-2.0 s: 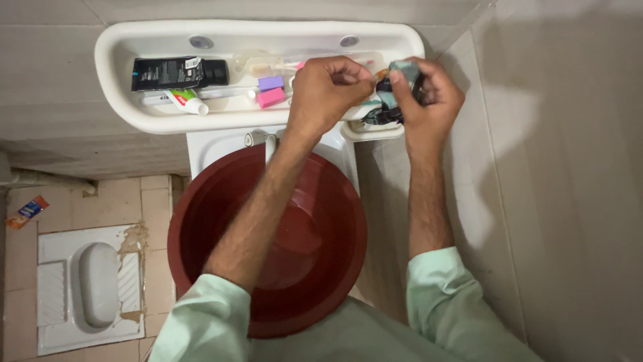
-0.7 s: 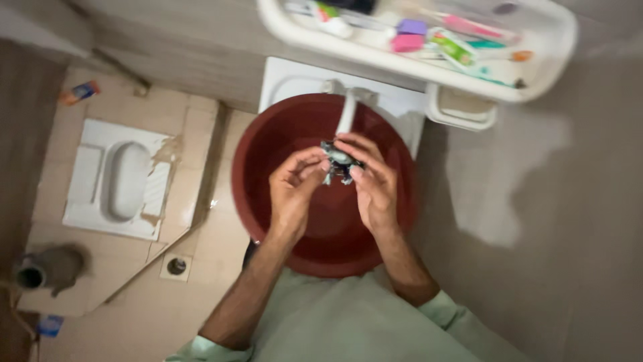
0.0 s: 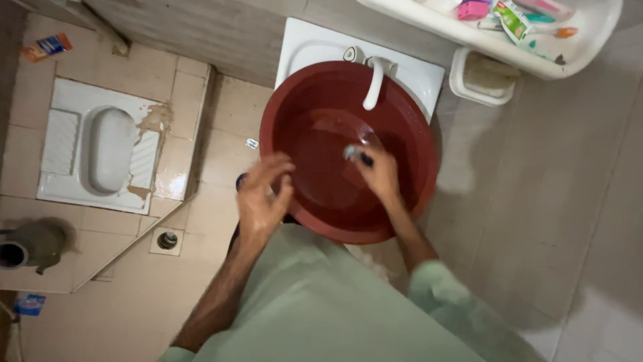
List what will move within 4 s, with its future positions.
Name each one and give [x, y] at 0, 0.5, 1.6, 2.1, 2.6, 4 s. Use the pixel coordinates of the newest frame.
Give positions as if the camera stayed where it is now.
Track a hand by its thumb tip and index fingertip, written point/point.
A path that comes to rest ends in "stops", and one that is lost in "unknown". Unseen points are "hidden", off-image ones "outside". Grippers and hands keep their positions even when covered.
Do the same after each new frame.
small dark and teal cloth: [357, 155] [331, 131] [248, 138] [256, 136] [265, 106] [261, 109]
red plastic basin: [349, 152] [347, 159] [328, 159] stops
left hand: [289, 183]/[287, 161] [294, 182]/[255, 149] [260, 198]/[231, 168] [263, 195]/[235, 167] [263, 195]/[239, 167] [263, 201]/[237, 171]
right hand: [353, 157]/[352, 144] [337, 134]/[333, 126] [243, 150]/[233, 140] [244, 133]/[243, 123] [247, 89]/[264, 103] [240, 97]/[244, 97]

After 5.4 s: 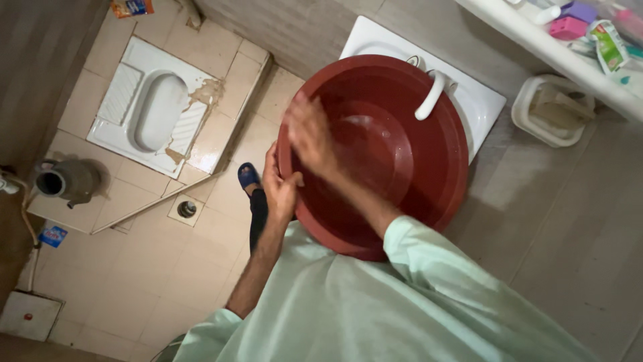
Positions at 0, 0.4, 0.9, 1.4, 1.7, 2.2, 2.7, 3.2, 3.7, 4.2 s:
small dark and teal cloth: hidden hidden [313, 61] [268, 141] [293, 146] [288, 157] [283, 168] [274, 181] [277, 165] [267, 159]
red plastic basin: [373, 158] [373, 156] [354, 158] [352, 164] [351, 167] [357, 162] stops
left hand: [299, 178]/[281, 141] [300, 185]/[280, 149] [282, 197]/[256, 166] [284, 191]/[269, 166] [279, 190]/[271, 172] [275, 175]/[274, 173] [275, 175]/[279, 169] [264, 186]/[274, 167] stops
right hand: [293, 131]/[283, 115] [310, 84]/[311, 60] [302, 73]/[295, 58] [265, 154]/[255, 138] [302, 122]/[290, 130] [314, 140]/[316, 168] [287, 168]/[283, 144] [273, 186]/[272, 171] [275, 172]/[272, 153] [272, 162]/[264, 146]

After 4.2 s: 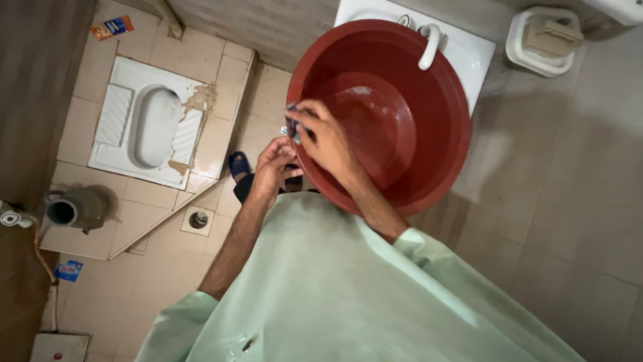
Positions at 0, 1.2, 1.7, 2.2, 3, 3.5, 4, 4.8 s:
small dark and teal cloth: [293, 125] [301, 126] [299, 116] [295, 130] [286, 106] [292, 133] [289, 117] [295, 125]
left hand: [291, 154]/[296, 140] [286, 146]/[291, 137] [279, 138]/[289, 138] [278, 139]/[284, 141] [271, 133]/[281, 139] [272, 141]/[280, 136] [275, 139]/[284, 134] [277, 141]/[286, 144]
right hand: [299, 126]/[289, 112] [296, 127]/[293, 109] [297, 116]/[301, 96] [299, 131]/[300, 115] [291, 103]/[299, 77] [289, 142]/[296, 117] [284, 131]/[285, 109] [299, 129]/[297, 104]

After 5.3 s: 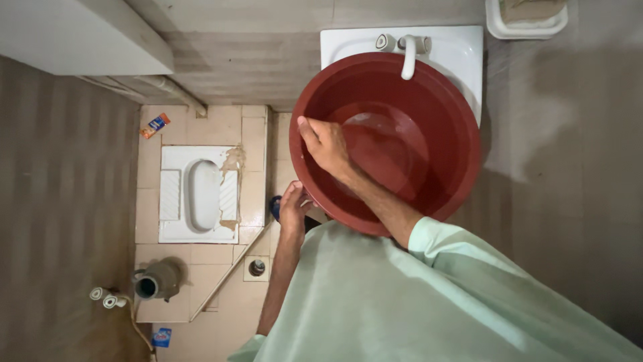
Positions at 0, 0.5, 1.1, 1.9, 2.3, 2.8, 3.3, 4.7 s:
small dark and teal cloth: [298, 159] [292, 150] [293, 139] [294, 125] [306, 133] [321, 145] [337, 156] hidden
red plastic basin: [386, 144] [386, 144] [385, 139] [390, 135] [390, 137] [391, 137] [401, 124] [330, 164]
left hand: [298, 184]/[308, 187] [297, 184]/[307, 185] [297, 184]/[312, 183] [304, 182]/[317, 185] [301, 178]/[311, 178] [301, 177]/[312, 180] [308, 167]/[321, 174] [278, 216]/[274, 216]
right hand: [301, 121]/[304, 136] [288, 153]/[287, 131] [294, 156]/[286, 127] [291, 145]/[279, 119] [322, 205]/[306, 182] [319, 149]/[327, 158] [327, 153]/[333, 157] [316, 247]/[308, 233]

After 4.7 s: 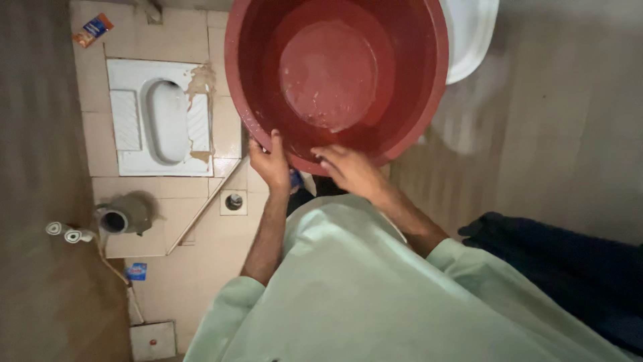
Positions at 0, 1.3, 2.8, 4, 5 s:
red plastic basin: [337, 70] [362, 30] [348, 8] [342, 8] [339, 1]
left hand: [275, 132]/[270, 133] [287, 97]/[279, 98] [287, 77]/[275, 80] [321, 80]/[306, 74] [474, 39]/[461, 33]
right hand: [322, 164]/[313, 149] [356, 122]/[365, 118] [370, 118]/[366, 101] [410, 67]/[411, 65] [395, 75]/[379, 74]

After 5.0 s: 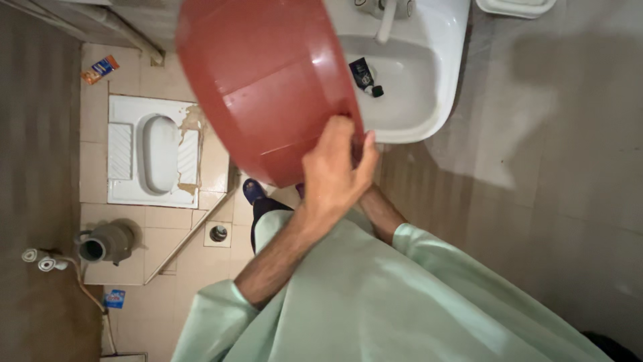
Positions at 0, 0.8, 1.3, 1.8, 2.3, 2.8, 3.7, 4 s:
small dark and teal cloth: hidden [385, 144] [384, 109] [316, 78] [241, 120] [235, 79] [250, 126] [240, 120]
red plastic basin: [271, 82] [285, 81] [325, 96] [327, 95] [328, 97] stops
left hand: [372, 134]/[358, 129] [226, 137]/[215, 126] [250, 148]/[249, 126] [259, 146]/[249, 136] [259, 147]/[251, 130] [266, 153]/[252, 128] stops
right hand: [344, 139]/[329, 137] [393, 125]/[385, 126] [394, 81]/[391, 116] [319, 87]/[311, 43] [247, 132]/[225, 107] [240, 89]/[220, 65] [243, 136]/[243, 123] [232, 116]/[230, 106]

